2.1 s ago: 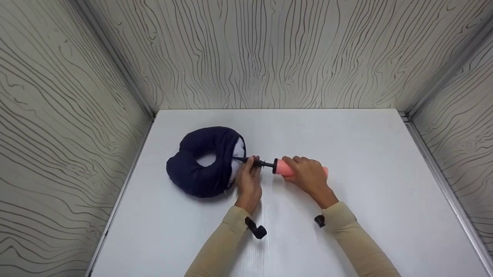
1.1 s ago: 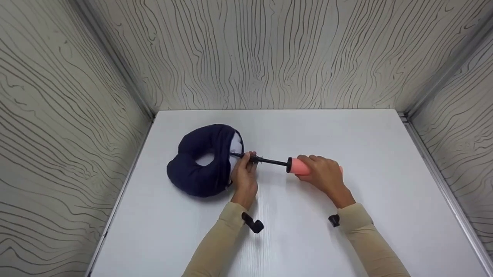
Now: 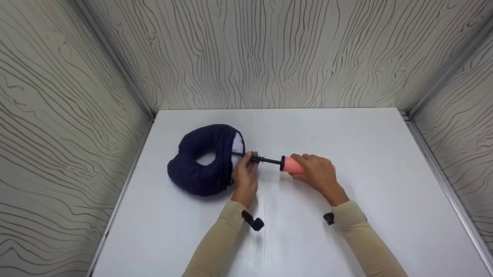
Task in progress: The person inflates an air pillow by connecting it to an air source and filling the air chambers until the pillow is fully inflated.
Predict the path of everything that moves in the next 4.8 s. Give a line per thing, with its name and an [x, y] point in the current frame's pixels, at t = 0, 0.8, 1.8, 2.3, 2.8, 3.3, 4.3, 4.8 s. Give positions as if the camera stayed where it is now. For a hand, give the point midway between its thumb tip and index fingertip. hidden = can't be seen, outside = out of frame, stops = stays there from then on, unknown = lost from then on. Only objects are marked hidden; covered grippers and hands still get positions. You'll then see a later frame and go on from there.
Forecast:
pink hand air pump with black nozzle: [292, 165] [281, 164] [300, 168] [282, 165] [293, 167] [290, 166] [280, 165] [280, 164]
right hand: [296, 172] [286, 171] [303, 174] [287, 172] [298, 174] [295, 173] [284, 173] [278, 169]

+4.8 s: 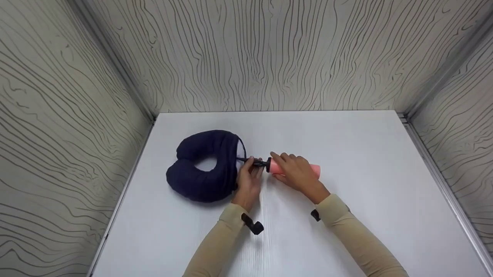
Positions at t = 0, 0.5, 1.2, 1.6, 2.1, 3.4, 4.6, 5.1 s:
left hand: [259, 164] [259, 164] [260, 172] [255, 170] [244, 160] stops

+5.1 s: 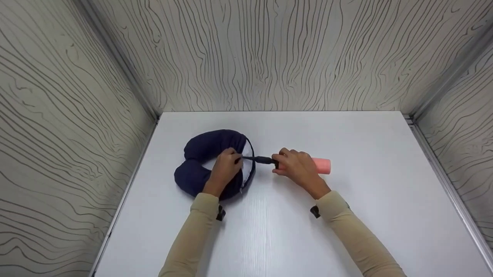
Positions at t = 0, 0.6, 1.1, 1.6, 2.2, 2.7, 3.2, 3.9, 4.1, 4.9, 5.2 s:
pink hand air pump with black nozzle: [288, 163] [296, 159] [303, 161] [314, 159] [332, 155] [344, 156] [358, 157] [368, 160] [372, 163] [374, 169] [374, 169]
right hand: [279, 171] [287, 165] [294, 164] [308, 160] [330, 157] [342, 156] [361, 158] [372, 163] [376, 165] [379, 171] [379, 170]

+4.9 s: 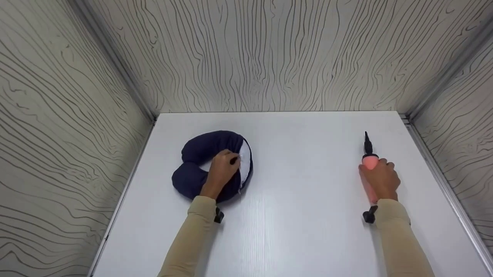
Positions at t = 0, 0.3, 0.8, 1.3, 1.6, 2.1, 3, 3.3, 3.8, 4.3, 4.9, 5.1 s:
right hand: [376, 170] [377, 170] [377, 170] [382, 163] [373, 155] [318, 155] [261, 160] [257, 160] [255, 161] [254, 164] stops

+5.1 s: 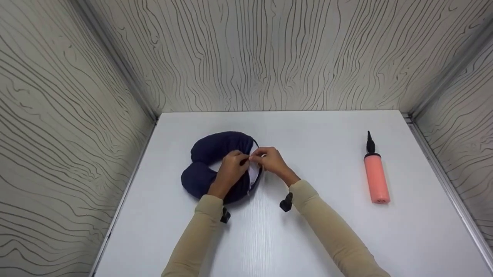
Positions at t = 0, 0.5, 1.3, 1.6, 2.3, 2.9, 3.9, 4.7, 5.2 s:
right hand: [256, 165] [257, 165] [256, 164] [256, 165] [256, 165] [257, 161] [257, 157] [263, 157] [266, 161]

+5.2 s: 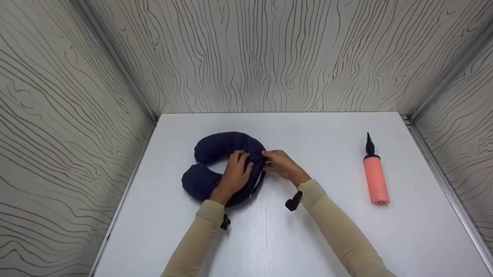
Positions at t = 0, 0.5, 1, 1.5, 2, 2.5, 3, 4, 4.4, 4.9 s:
left hand: [257, 164] [258, 165] [260, 165] [265, 169] stops
right hand: [266, 162] [270, 169] [272, 170] [274, 176] [264, 200] [259, 208] [262, 209] [272, 199] [275, 192] [275, 190]

